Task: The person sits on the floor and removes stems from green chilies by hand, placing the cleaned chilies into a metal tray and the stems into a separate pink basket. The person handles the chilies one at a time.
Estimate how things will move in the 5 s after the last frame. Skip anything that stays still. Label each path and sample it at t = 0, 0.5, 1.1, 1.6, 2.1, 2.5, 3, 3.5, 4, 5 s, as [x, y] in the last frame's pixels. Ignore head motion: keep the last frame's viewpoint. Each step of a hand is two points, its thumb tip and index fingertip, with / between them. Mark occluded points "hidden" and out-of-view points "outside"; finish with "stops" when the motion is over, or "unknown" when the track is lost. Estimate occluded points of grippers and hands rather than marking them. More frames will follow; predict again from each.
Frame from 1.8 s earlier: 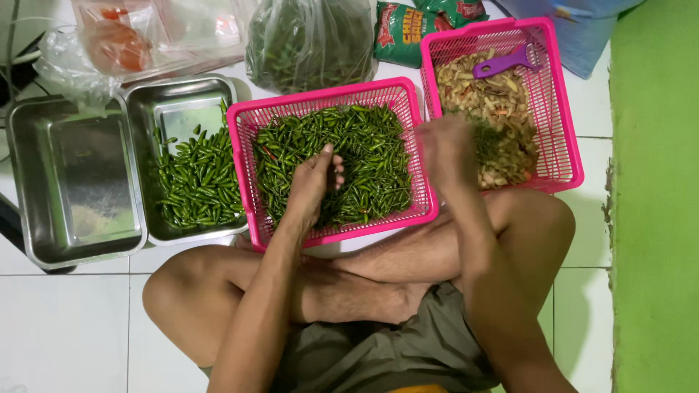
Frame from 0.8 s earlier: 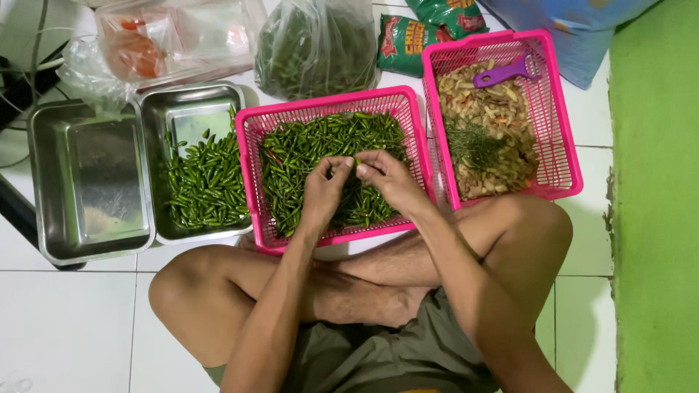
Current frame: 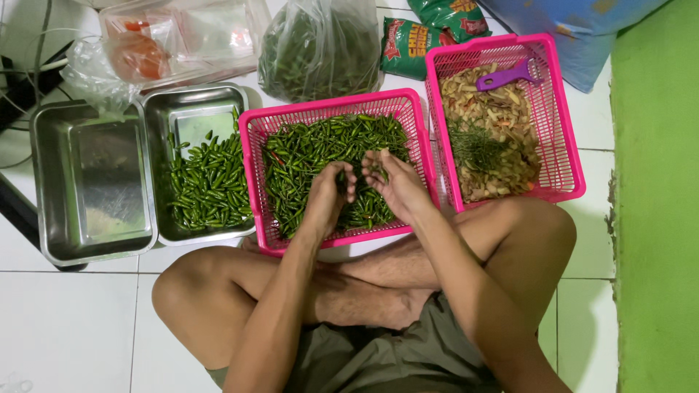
handful of green chilies: [342, 182] [338, 172] [342, 171] [338, 172] [351, 179] [341, 178] [328, 176] hidden hidden hidden
left hand: [343, 162]/[351, 167] [356, 165]/[351, 161] [354, 167]/[352, 154] [357, 162]/[360, 166] [365, 172]/[372, 168] [367, 168]/[365, 165] [320, 150]/[335, 161] [336, 165]/[349, 157] [364, 171]/[364, 165] [358, 164]/[360, 168]
right hand: [385, 151]/[371, 155] [367, 164]/[364, 146] [371, 159]/[366, 149] [376, 155]/[365, 150] [374, 158]/[369, 130] [381, 153]/[376, 150] [378, 184]/[377, 173] [377, 160]/[377, 150] [368, 161]/[366, 152] [382, 148]/[376, 148]

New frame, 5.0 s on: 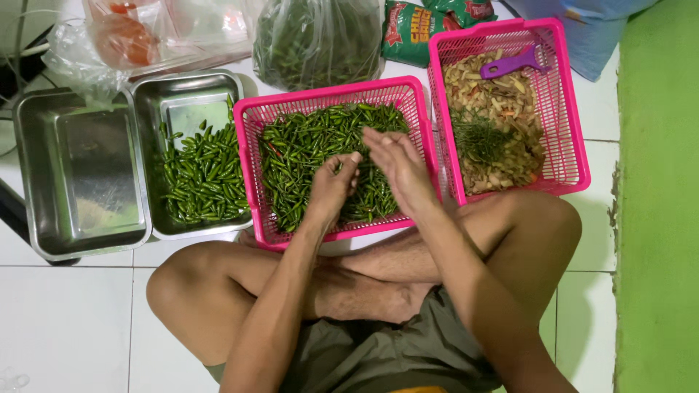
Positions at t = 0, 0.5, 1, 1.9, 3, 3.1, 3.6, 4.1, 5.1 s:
handful of green chilies: hidden hidden hidden [321, 164] [303, 162] [290, 163] [331, 165] stops
left hand: [357, 156]/[360, 160] [327, 150]/[339, 146] [363, 175]/[359, 175] [310, 138]/[326, 148] [303, 141]/[316, 143] [279, 145]/[292, 145] [353, 159]/[350, 146] [356, 178]/[356, 165] [351, 170]/[349, 156]
right hand: [383, 139]/[377, 139] [368, 173]/[376, 168] [369, 165]/[368, 163] [443, 127]/[446, 105] [357, 159]/[352, 150] [364, 150]/[358, 140] [361, 151]/[360, 140] [360, 168]/[361, 165] [350, 159]/[352, 150]

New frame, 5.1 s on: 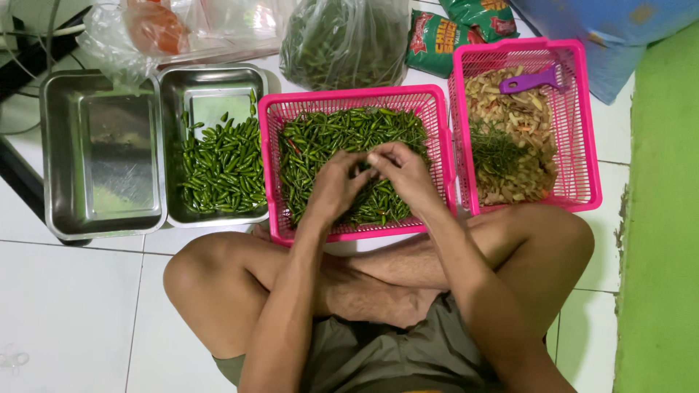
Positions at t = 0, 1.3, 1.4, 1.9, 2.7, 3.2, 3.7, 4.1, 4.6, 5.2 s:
handful of green chilies: [354, 170] [321, 164] [329, 154] [303, 156] [308, 154] [362, 170] [351, 168] [334, 156] [345, 160] [346, 162]
left hand: [372, 172]/[370, 158] [316, 145]/[322, 133] [337, 144]/[344, 136] [308, 129]/[314, 137] [297, 132]/[309, 130] [383, 161]/[387, 149] [358, 138]/[357, 153] [328, 130]/[334, 137] [359, 149]/[365, 152] [388, 176]/[377, 176]
right hand: [373, 161]/[375, 153] [360, 154]/[360, 146] [366, 151]/[363, 141] [376, 167]/[375, 149] [332, 198]/[333, 191] [399, 169]/[387, 153] [383, 164]/[379, 176] [392, 123]/[388, 113] [381, 135]/[381, 124] [386, 172]/[391, 172]

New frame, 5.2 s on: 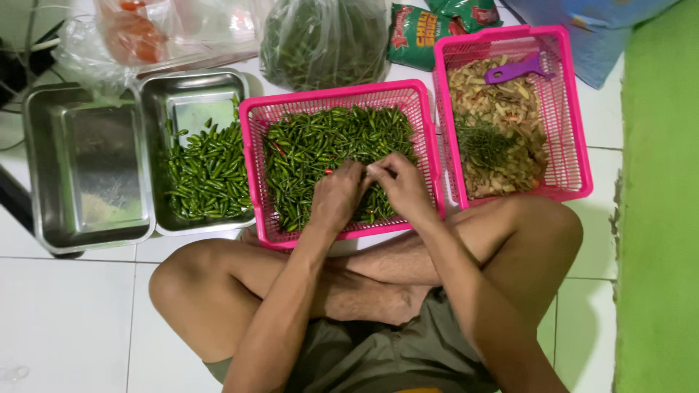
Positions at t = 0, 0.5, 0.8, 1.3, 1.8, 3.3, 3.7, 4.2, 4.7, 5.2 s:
handful of green chilies: [329, 164] [329, 166] [331, 165] [333, 162] [334, 169] [331, 170] [324, 175] [210, 156] hidden hidden
left hand: [372, 176]/[362, 176] [330, 148]/[339, 152] [362, 163]/[359, 150] [347, 155]/[349, 157] [329, 147]/[343, 151] [343, 150]/[351, 160] [341, 157]/[345, 164] [214, 147]/[216, 149] [361, 199]/[351, 194] [318, 159]/[322, 153]
right hand: [369, 173]/[375, 172] [365, 132]/[375, 120] [365, 157]/[369, 152] [365, 132]/[362, 132] [363, 141]/[359, 131] [360, 169]/[354, 170] [351, 169]/[348, 177] [404, 146]/[395, 140] [417, 145]/[410, 139] [346, 178]/[344, 168]

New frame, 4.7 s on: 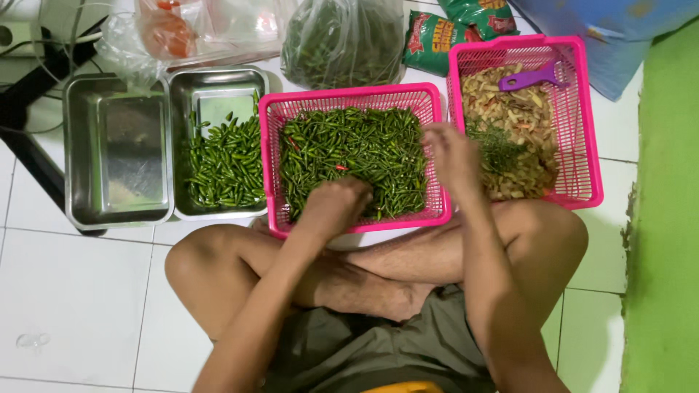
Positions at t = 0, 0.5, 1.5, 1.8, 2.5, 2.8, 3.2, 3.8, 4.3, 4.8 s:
handful of green chilies: hidden hidden [353, 178] [353, 177] [350, 176] [349, 176] [357, 172] [351, 168] [343, 160] [348, 161]
left hand: [367, 192]/[358, 188] [328, 151]/[332, 147] [373, 174]/[373, 171] [375, 171]/[378, 166] [388, 175]/[392, 173] [344, 158]/[362, 160] [353, 159]/[369, 157] [356, 167]/[373, 162] [364, 157]/[365, 156] [356, 146]/[361, 154]
right hand: [424, 142]/[418, 136] [354, 173]/[353, 163] [390, 174]/[391, 172] [383, 178]/[384, 169] [414, 156]/[409, 151] [387, 187]/[397, 181] [400, 162]/[404, 157] [386, 175]/[391, 170] [390, 162]/[392, 158] [385, 159]/[386, 150]

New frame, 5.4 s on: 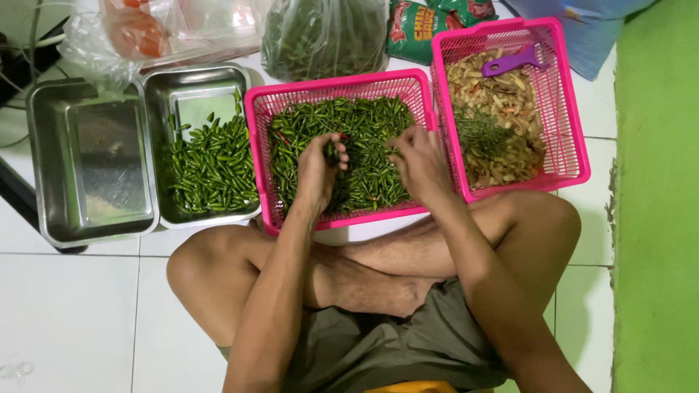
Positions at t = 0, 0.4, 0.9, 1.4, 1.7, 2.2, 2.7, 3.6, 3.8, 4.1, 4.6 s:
handful of green chilies: [331, 154] [346, 165] [344, 161] [352, 164] [320, 153] [316, 146] [302, 148] [305, 151] [306, 151] [307, 152] [328, 147]
left hand: [330, 134]/[340, 138] [348, 144]/[356, 153] [354, 153]/[361, 156] [358, 142]/[365, 152] [317, 137]/[327, 136] [302, 127]/[320, 133] [285, 131]/[302, 131] [376, 168]/[374, 156] [369, 157]/[371, 152] [302, 134]/[313, 139] [326, 119]/[332, 129]
right hand: [388, 159]/[388, 138] [390, 177]/[389, 170] [390, 162]/[392, 159] [388, 146]/[381, 157] [374, 116]/[366, 113] [380, 159]/[382, 150] [339, 147]/[344, 142] [383, 153]/[383, 147] [384, 148]/[379, 145] [353, 137]/[352, 130] [334, 129]/[336, 137]

